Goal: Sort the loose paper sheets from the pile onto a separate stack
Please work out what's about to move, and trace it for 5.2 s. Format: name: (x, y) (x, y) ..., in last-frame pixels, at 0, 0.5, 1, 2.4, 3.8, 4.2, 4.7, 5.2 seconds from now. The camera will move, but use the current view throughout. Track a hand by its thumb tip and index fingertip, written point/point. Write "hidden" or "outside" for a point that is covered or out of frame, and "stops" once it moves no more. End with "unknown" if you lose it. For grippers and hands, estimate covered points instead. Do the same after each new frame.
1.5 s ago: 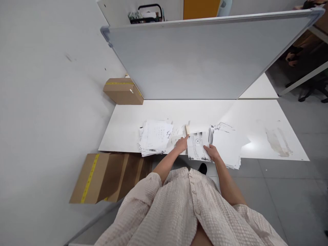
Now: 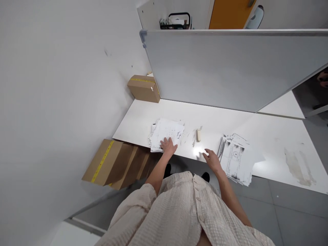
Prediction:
white paper sheet with faint blue writing: (170, 134) (170, 133) (180, 136) (194, 152) (192, 146) (195, 144) stops
left hand: (177, 145)/(170, 138) (172, 142)/(172, 142) (181, 152)/(184, 149) (173, 142)/(169, 139) (178, 144)/(177, 148) (182, 143)/(179, 138) (185, 139)/(186, 141) (186, 141)/(187, 142)
right hand: (204, 153)/(204, 149) (199, 155)/(197, 153) (190, 150)/(187, 147) (200, 153)/(199, 152) (201, 147)/(196, 145) (203, 148)/(201, 144) stops

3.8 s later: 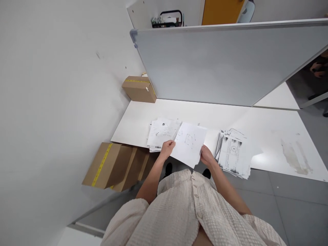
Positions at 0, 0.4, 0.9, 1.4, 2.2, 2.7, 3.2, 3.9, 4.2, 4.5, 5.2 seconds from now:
white paper sheet with faint blue writing: (189, 143) (192, 141) (194, 141) (193, 143) (194, 141) (196, 139) (195, 148) (198, 146) (198, 146) (199, 150) (206, 153)
left hand: (176, 143)/(175, 147) (180, 141)/(177, 136) (182, 137)/(183, 139) (183, 139)/(184, 140) (182, 134)/(182, 134) (185, 140)/(186, 140) (186, 147)/(187, 143) (186, 139)/(187, 141) (187, 138)/(187, 142) (189, 141)/(188, 144) (196, 152)/(195, 148)
right hand: (198, 143)/(193, 142) (200, 144)/(198, 141) (202, 144)/(201, 140) (201, 145)/(200, 142) (201, 145)/(200, 143) (205, 144)/(205, 142) (209, 151)/(205, 149) (206, 148)/(205, 146) (206, 149)/(205, 147) (206, 152)/(205, 150) (211, 157)/(212, 155)

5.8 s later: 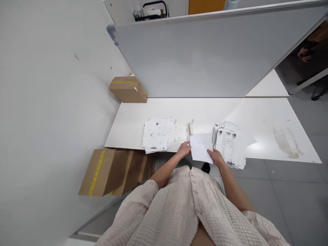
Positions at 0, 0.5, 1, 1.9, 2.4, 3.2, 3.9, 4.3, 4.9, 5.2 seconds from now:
white paper sheet with faint blue writing: (202, 148) (202, 146) (202, 145) (231, 150) stops
printed form with black smudged edges: (157, 135) (157, 135) (157, 135) (157, 135) (157, 133) (176, 142) (185, 147) stops
white paper sheet with faint print: hidden hidden hidden hidden hidden (153, 134) (153, 134) (154, 134) (154, 134) (156, 128)
left hand: (191, 147)/(191, 142) (191, 143)/(190, 136) (190, 142)/(191, 134) (165, 142)/(159, 136) (165, 142)/(163, 140) (165, 145)/(167, 149) (162, 143)/(158, 140) (160, 144)/(159, 138) (146, 132)/(147, 131) (148, 134)/(148, 133)
right hand: (207, 150)/(207, 149) (208, 148)/(208, 147) (208, 148)/(208, 146) (238, 154)/(244, 153) (215, 147)/(218, 143) (185, 142)/(183, 143) (187, 146)/(187, 144) (187, 147)/(186, 145) (188, 143)/(186, 144) (188, 143)/(187, 144)

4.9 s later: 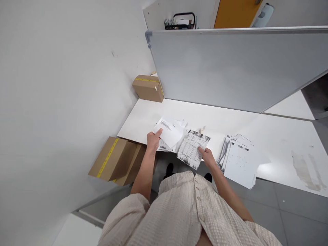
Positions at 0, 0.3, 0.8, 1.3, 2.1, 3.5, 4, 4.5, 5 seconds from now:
white paper sheet with faint print: (169, 132) (171, 126) (170, 136) (162, 130) (196, 147) (201, 145) (202, 143) (202, 149) (198, 150)
left hand: (162, 129)/(161, 128) (162, 131)/(162, 131) (172, 146)/(172, 147) (159, 132)/(162, 132) (177, 146)/(179, 151) (190, 142)/(190, 144) (191, 138)/(191, 140) (195, 147)/(196, 146) (187, 144)/(187, 144)
right hand: (199, 147)/(196, 148) (199, 148)/(196, 149) (199, 150)/(197, 150) (200, 149)/(198, 148) (209, 144)/(200, 144) (205, 148)/(204, 147) (208, 147)/(208, 143) (210, 150)/(208, 149) (210, 153)/(208, 152)

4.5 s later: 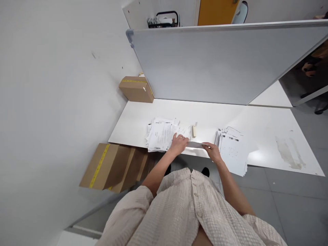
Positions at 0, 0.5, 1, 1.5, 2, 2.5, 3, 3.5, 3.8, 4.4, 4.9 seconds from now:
white paper sheet with faint print: (195, 145) (191, 146) (195, 151) (207, 149) (206, 146) (208, 145) (232, 151) stops
printed paper sheet with small dark mark: (161, 135) (161, 135) (161, 135) (161, 135) (161, 135) (161, 135) (161, 135) (163, 134) (161, 134) (171, 141) (186, 145)
left hand: (188, 143)/(189, 143) (180, 141)/(181, 141) (186, 142)/(184, 144) (189, 140)/(192, 136) (189, 140)/(194, 135) (189, 140)/(194, 134) (172, 142)/(164, 135) (165, 141)/(166, 143) (167, 141)/(167, 142) (163, 140)/(161, 139) (166, 139)/(162, 136)
right hand: (203, 145)/(201, 144) (203, 148)/(202, 147) (206, 156)/(207, 159) (210, 158)/(211, 160) (207, 154)/(209, 155) (210, 154)/(212, 155) (232, 163)/(230, 168) (206, 159)/(206, 163) (199, 158)/(200, 161) (189, 145)/(185, 150) (193, 146)/(193, 145)

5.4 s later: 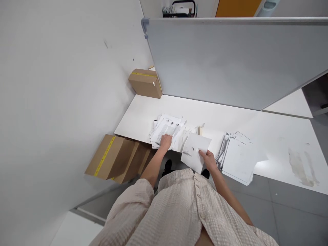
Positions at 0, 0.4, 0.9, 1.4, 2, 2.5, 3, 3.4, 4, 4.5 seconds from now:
printed paper sheet with small dark mark: (195, 152) (196, 151) (196, 151) (195, 152) (195, 152) (196, 140) (198, 139) (202, 140) (200, 143) (201, 143)
paper sheet with printed text: (166, 132) (166, 132) (167, 133) (167, 133) (168, 136) (175, 139) hidden hidden hidden hidden
left hand: (171, 137)/(171, 139) (169, 136)/(169, 137) (167, 134)/(165, 132) (171, 139)/(167, 137) (161, 132)/(162, 135) (173, 131)/(173, 128) (188, 138)/(189, 136) (187, 139)/(188, 138) (188, 140)/(189, 141) (190, 139)/(189, 142)
right hand: (200, 151)/(199, 150) (200, 150)/(199, 149) (201, 150)/(200, 149) (200, 151)/(199, 150) (200, 151)/(199, 149) (206, 138)/(203, 136) (208, 140)/(208, 138) (209, 145)/(208, 141) (205, 147)/(205, 144) (206, 145)/(205, 142)

